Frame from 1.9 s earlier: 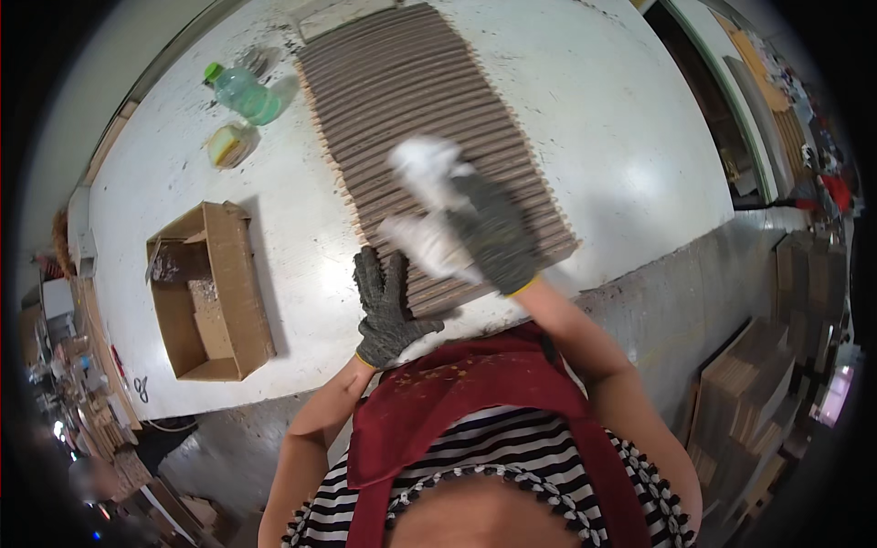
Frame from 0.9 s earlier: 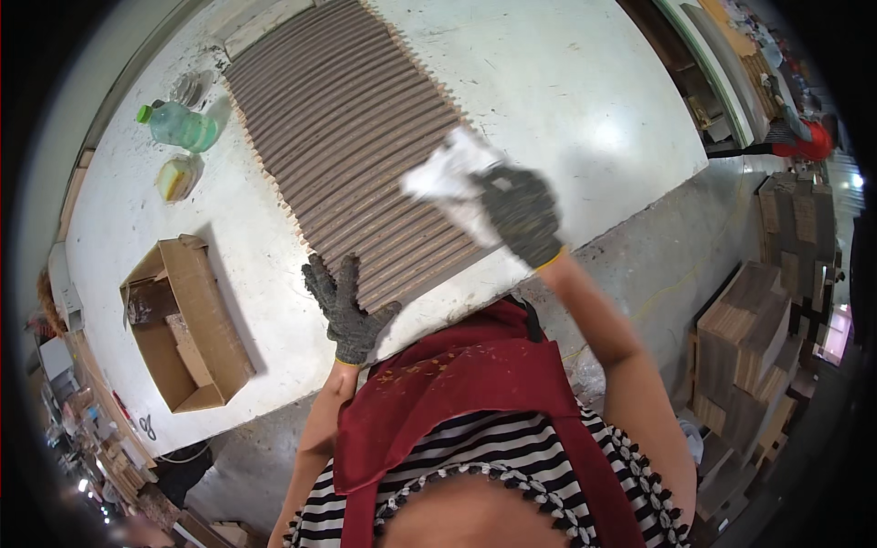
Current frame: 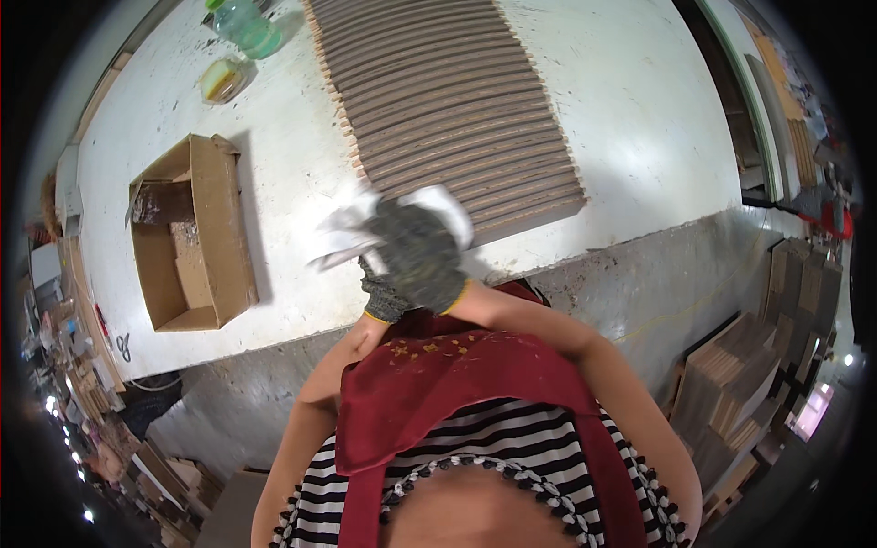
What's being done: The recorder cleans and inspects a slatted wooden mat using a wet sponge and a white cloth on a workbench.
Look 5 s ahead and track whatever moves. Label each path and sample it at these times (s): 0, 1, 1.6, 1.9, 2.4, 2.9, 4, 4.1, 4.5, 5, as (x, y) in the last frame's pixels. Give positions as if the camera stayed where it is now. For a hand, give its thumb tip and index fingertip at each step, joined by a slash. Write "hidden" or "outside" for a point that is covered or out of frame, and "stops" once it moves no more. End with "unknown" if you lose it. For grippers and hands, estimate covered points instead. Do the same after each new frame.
white cloth: (377, 219) (377, 210) (614, 143) (535, 177) (421, 208) (443, 208) (484, 128) (411, 148) (584, 111) (630, 85)
left hand: (445, 257)/(390, 205) (401, 267)/(370, 223) (412, 254)/(357, 203) (398, 260)/(376, 233) (392, 255)/(383, 234) (406, 254)/(381, 216) (436, 251)/(373, 187) (434, 251)/(382, 184) (434, 256)/(380, 186) (454, 275)/(461, 259)
right hand: (381, 247)/(371, 222) (391, 256)/(373, 230) (634, 170)/(647, 158) (544, 213)/(550, 198) (440, 254)/(431, 237) (499, 226)/(495, 215) (526, 151)/(523, 130) (442, 171)/(429, 134) (602, 116)/(605, 104) (515, 6)/outside

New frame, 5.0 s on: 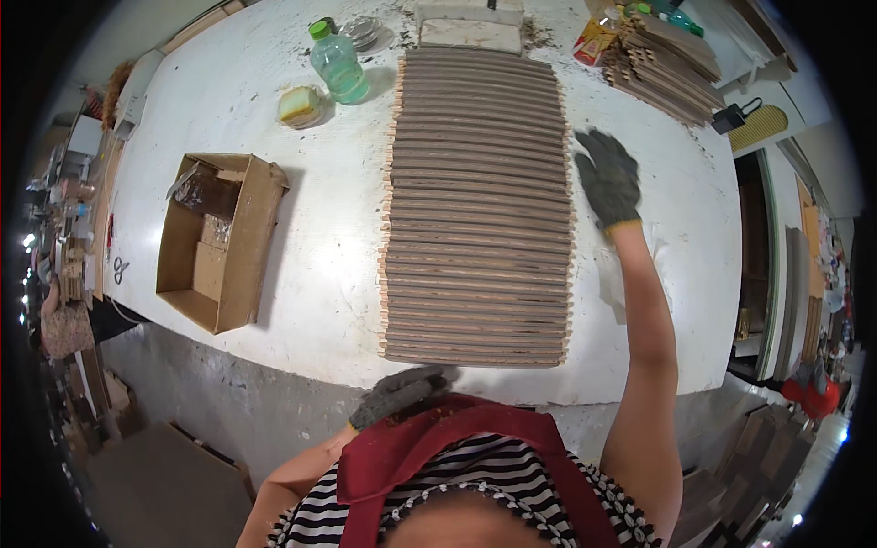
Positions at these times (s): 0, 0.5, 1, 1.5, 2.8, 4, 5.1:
brown slatted wooden mat: (480, 199) (471, 199) (474, 208) (459, 235) (473, 220) (475, 214) (464, 212)
left hand: (424, 388)/(437, 374) (441, 365)/(447, 379) (438, 362)/(446, 366) (358, 329)/(363, 336) (493, 99)/(481, 96) (384, 197)/(375, 166) (369, 220)/(366, 190)
right hand: (583, 157)/(583, 132) (497, 68)/(517, 52) (501, 78)/(513, 74) (556, 114)/(570, 121) (474, 403)/(474, 382) (570, 313)/(580, 278) (582, 238)/(580, 210)

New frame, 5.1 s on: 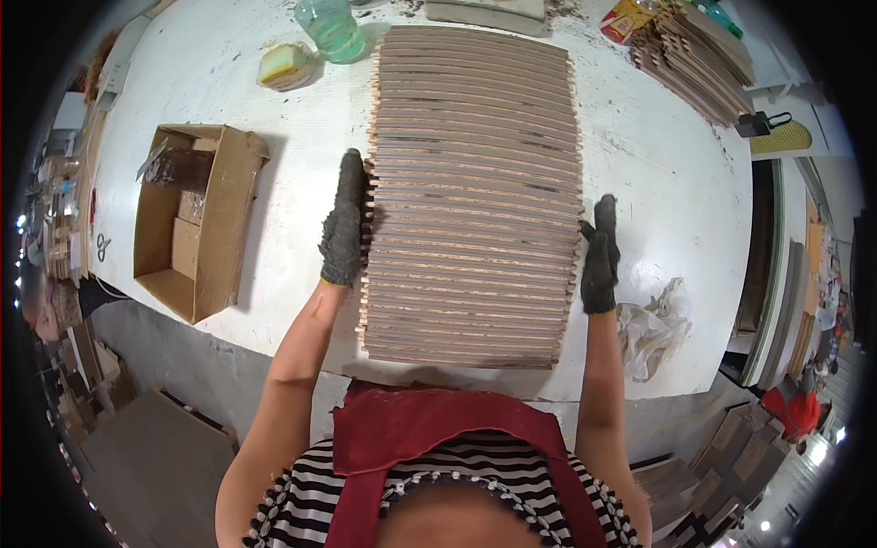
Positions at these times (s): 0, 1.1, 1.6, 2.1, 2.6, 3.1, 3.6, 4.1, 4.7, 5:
brown slatted wooden mat: (474, 192) (477, 184) (482, 178) (482, 181) (479, 183) (483, 183) (486, 177) (484, 175) (478, 175) (487, 180)
left hand: (365, 194)/(363, 158) (387, 67)/(385, 55) (397, 53)/(395, 32) (401, 44)/(402, 27) (415, 63)/(422, 41) (415, 56)/(425, 41) (424, 42)/(415, 28) (412, 95)/(385, 66) (416, 89)/(392, 56) (412, 76)/(388, 61)
right hand: (600, 236)/(601, 203) (590, 110)/(601, 85) (591, 88)/(590, 72) (591, 74)/(587, 59) (569, 75)/(580, 58) (572, 67)/(585, 51) (581, 56)/(596, 51) (556, 134)/(589, 102) (529, 103)/(562, 63) (521, 100)/(547, 67)

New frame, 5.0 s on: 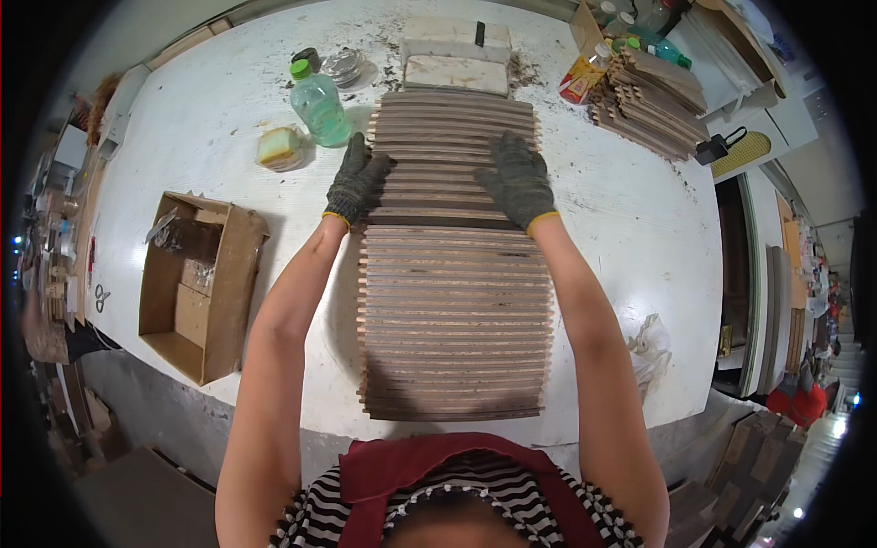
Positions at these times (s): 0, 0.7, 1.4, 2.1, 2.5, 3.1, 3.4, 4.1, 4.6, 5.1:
brown slatted wooden mat: (455, 249) (452, 254) (450, 257) (449, 258) (450, 258) (450, 263) (448, 261) (447, 271) (446, 278) (445, 279)
left hand: (379, 159)/(357, 144) (356, 233)/(353, 215) (369, 235)/(341, 204) (380, 247)/(345, 204) (348, 250)/(331, 225) (369, 305)/(361, 277) (367, 296)/(349, 266) (358, 347)/(352, 320) (363, 348)/(347, 318) (344, 382)/(334, 348)
right hand: (478, 172)/(499, 135) (530, 238)/(540, 215) (530, 238)/(546, 209) (503, 251)/(529, 206) (550, 254)/(571, 226) (535, 306)/(544, 278) (533, 300)/(542, 271) (549, 332)/(551, 317) (545, 335)/(549, 319) (554, 370)/(570, 343)

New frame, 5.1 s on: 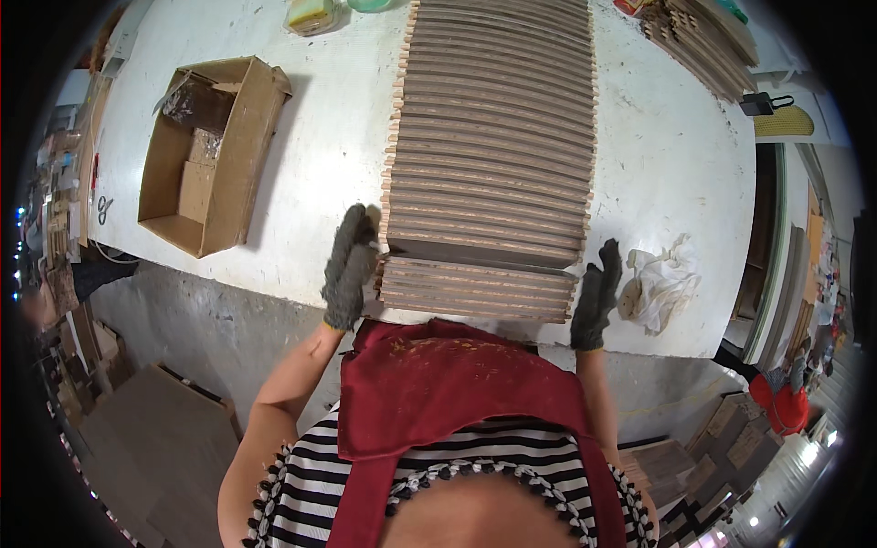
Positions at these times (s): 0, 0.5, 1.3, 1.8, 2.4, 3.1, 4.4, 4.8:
brown slatted wooden mat: (491, 144) (494, 148) (492, 134) (495, 131) (491, 121) (494, 135) stops
yellow-green sponge: (310, 14) (310, 14) (310, 14) (310, 14) (310, 14) (310, 14) (314, 8) outside
left hand: (365, 245)/(357, 209) (403, 262)/(372, 211) unknown
right hand: (590, 265)/(609, 240) (570, 260)/(598, 235) (571, 206)/(592, 179) (586, 159)/(600, 134) (573, 100)/(610, 75) (476, 16)/outside (606, 228)/(617, 206) (611, 234)/(620, 209)

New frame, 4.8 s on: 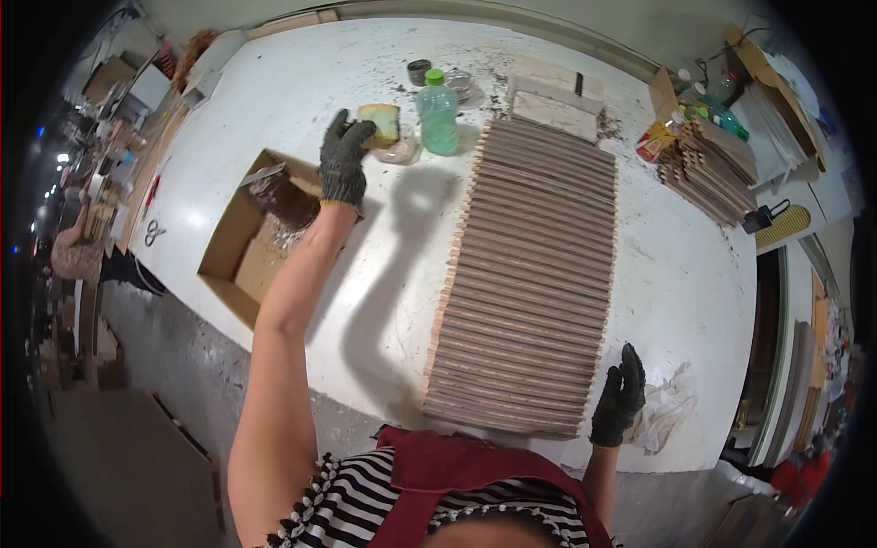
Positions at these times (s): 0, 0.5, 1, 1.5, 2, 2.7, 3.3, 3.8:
yellow-green sponge: (380, 125) (465, 283) (512, 361) (502, 391) (565, 400) (608, 361) (587, 393) (589, 403)
left hand: (367, 123)/(350, 113) (423, 269)/(460, 249) (475, 347)/(503, 348) (480, 379)/(496, 356) (450, 406)/(432, 349) (446, 408)/(440, 360) (450, 410)/(460, 364) (447, 409)/(459, 364)
right hand: (616, 369)/(625, 348) (552, 340)/(557, 310) (494, 385)/(534, 334) (519, 394)/(515, 362) (563, 408)/(588, 382) (592, 365)/(618, 345) (575, 401)/(599, 380) (572, 408)/(605, 390)

